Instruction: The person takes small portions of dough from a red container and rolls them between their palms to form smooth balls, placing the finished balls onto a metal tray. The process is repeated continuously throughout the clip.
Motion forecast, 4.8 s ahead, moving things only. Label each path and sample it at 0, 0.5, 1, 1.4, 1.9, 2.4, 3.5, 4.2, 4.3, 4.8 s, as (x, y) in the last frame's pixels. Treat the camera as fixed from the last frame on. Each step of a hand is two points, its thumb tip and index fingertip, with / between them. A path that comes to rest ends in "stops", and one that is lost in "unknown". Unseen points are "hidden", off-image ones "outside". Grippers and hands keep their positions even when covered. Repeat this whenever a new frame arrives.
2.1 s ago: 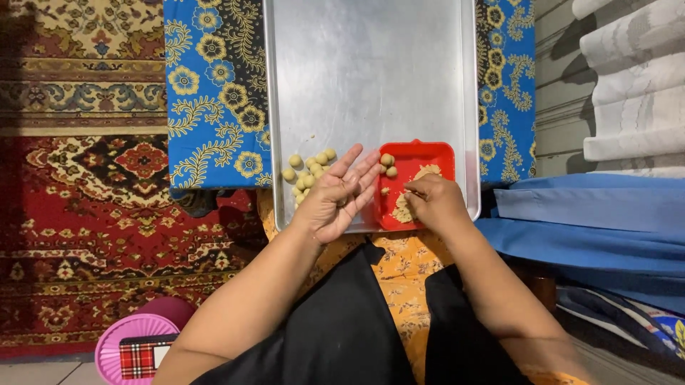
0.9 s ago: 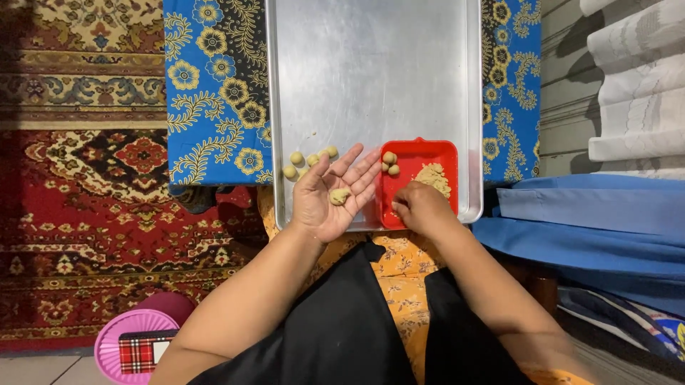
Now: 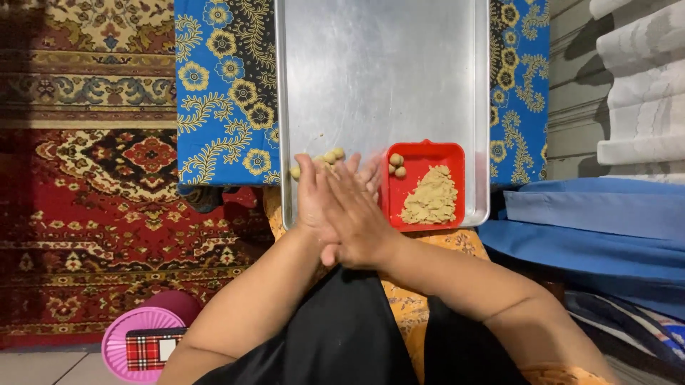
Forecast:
left hand: (294, 157)/(358, 153) (321, 156)/(389, 162) (338, 161)/(381, 174) (343, 159)/(386, 171) (347, 164)/(387, 173) (332, 155)/(382, 158) (350, 169)/(391, 170) (325, 149)/(392, 163) (320, 158)/(385, 168) (320, 151)/(373, 148)
right hand: (320, 266)/(317, 182) (357, 220)/(356, 195) (352, 217)/(357, 209) (374, 199)/(369, 187) (357, 206)/(356, 196) (403, 207)/(400, 196) (348, 175)/(370, 133) (336, 204)/(367, 137) (309, 250)/(341, 159) (318, 250)/(344, 165)

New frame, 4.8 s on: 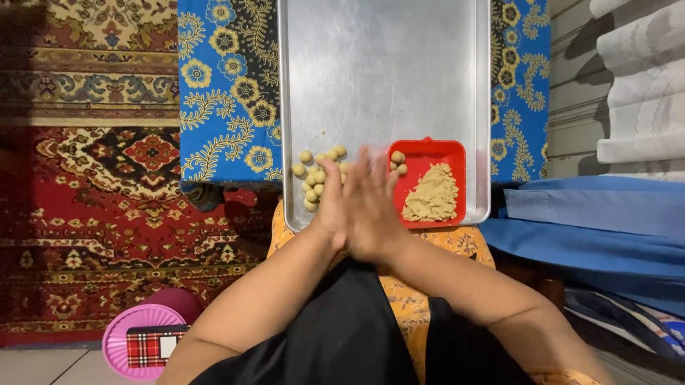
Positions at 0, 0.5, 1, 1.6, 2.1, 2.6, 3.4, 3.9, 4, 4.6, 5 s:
left hand: (322, 149)/(375, 146) (324, 160)/(392, 166) (325, 156)/(395, 165) (319, 158)/(393, 155) (331, 166)/(392, 164) (332, 160)/(398, 165) (340, 159)/(402, 167) (341, 151)/(404, 154) (332, 158)/(395, 157) (335, 158)/(398, 165) (320, 163)/(379, 163)
right hand: (320, 249)/(346, 164) (349, 197)/(382, 138) (348, 188)/(380, 134) (346, 240)/(367, 163) (366, 192)/(397, 131) (344, 215)/(372, 146) (350, 206)/(376, 143) (333, 268)/(345, 184) (344, 244)/(373, 157) (349, 203)/(380, 143) (358, 225)/(351, 208)

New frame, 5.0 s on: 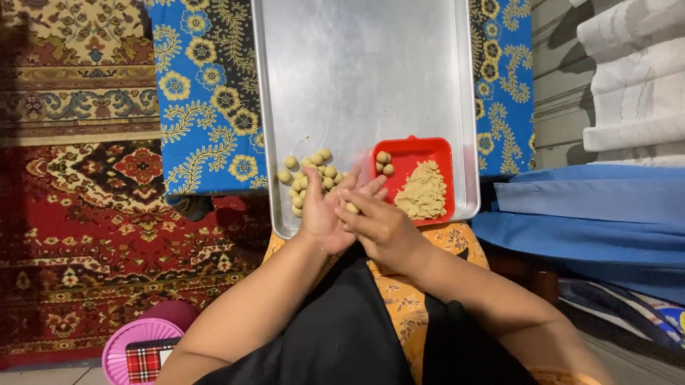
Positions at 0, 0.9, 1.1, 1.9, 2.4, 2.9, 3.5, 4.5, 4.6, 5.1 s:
small dough ball: (352, 207) (392, 162) stops
crumbly beige dough mass: (423, 192) (417, 195) (418, 193) (411, 192) (404, 199) (411, 197) (403, 200) (401, 199) (396, 202) (402, 199)
left hand: (302, 169)/(362, 165) (345, 176)/(361, 184) (346, 177)/(361, 186) (355, 180)/(363, 184) (357, 178)/(365, 184) (358, 180)/(367, 185) (365, 179)/(375, 184) stops
right hand: (343, 229)/(335, 213) (427, 195)/(428, 174) (418, 203)/(435, 175) (396, 210)/(413, 176) (404, 202)/(397, 189) (411, 224)/(425, 179) (409, 212)/(410, 190) (412, 207)/(402, 198) (404, 213)/(391, 212) (409, 215)/(397, 195)

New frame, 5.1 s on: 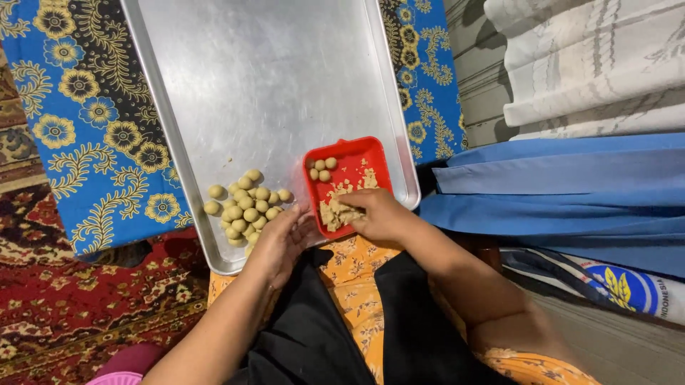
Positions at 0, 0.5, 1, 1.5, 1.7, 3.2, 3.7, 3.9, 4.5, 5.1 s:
crumbly beige dough mass: (342, 209) (347, 203) (347, 198) (354, 199) (354, 200) (345, 202) (344, 206) (351, 205) stops
left hand: (300, 203)/(311, 201) (324, 207)/(300, 187) (325, 200)/(308, 171) (328, 202)/(310, 177) (328, 203)/(308, 179) (327, 199)/(310, 177) (329, 200)/(313, 180) (335, 205)/(314, 182) (339, 201)/(321, 192) (333, 198)/(320, 189)
right hand: (354, 220)/(339, 202) (370, 226)/(368, 188) (370, 210)/(367, 195) (371, 192)/(362, 181) (369, 204)/(361, 185) (345, 222)/(336, 194) (345, 213)/(335, 206) (369, 197)/(356, 185) (369, 191)/(348, 184) (356, 204)/(332, 208)

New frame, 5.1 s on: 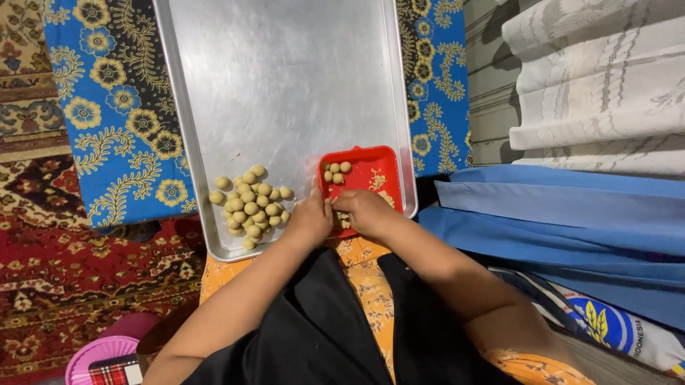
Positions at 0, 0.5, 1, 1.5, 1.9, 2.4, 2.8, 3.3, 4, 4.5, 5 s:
crumbly beige dough mass: (346, 214) (356, 211) (353, 209) (356, 209) (354, 210) (350, 209) (350, 210) (348, 209) (350, 212) (348, 208) (368, 198)
left hand: (331, 201)/(321, 191) (332, 202)/(324, 199) (332, 203)/(323, 202) (332, 203)/(323, 201) (330, 203)/(323, 201) (333, 204)/(323, 200) (334, 204)/(327, 201) stops
right hand: (353, 208)/(330, 210) (388, 218)/(373, 179) (379, 199)/(377, 199) (381, 205)/(367, 189) (368, 211)/(364, 200) (370, 209)/(365, 208) (357, 214)/(346, 200) (356, 207)/(357, 209) (350, 197)/(348, 190) (352, 196)/(344, 196) (347, 226)/(336, 201)

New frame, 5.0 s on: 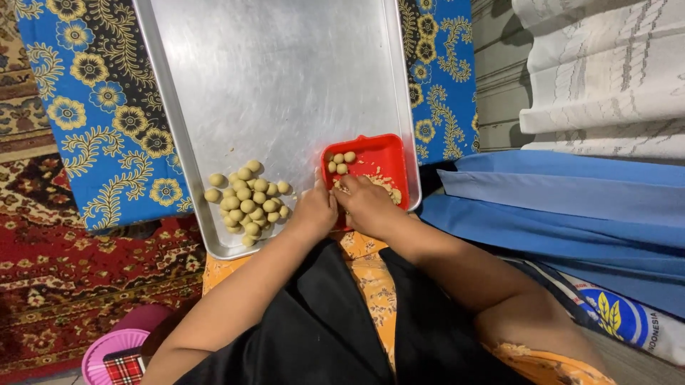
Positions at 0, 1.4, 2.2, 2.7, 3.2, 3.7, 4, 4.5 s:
crumbly beige dough mass: (369, 189) (354, 198) (356, 194) (364, 190) (354, 194) (358, 192) (355, 197) (370, 197)
right hand: (349, 219)/(336, 193) (363, 189)/(357, 190) (367, 208)/(361, 179) (376, 198)/(371, 165) (372, 202)/(367, 195) (355, 199)/(369, 171) (351, 215)/(348, 194) (400, 200)/(387, 184)

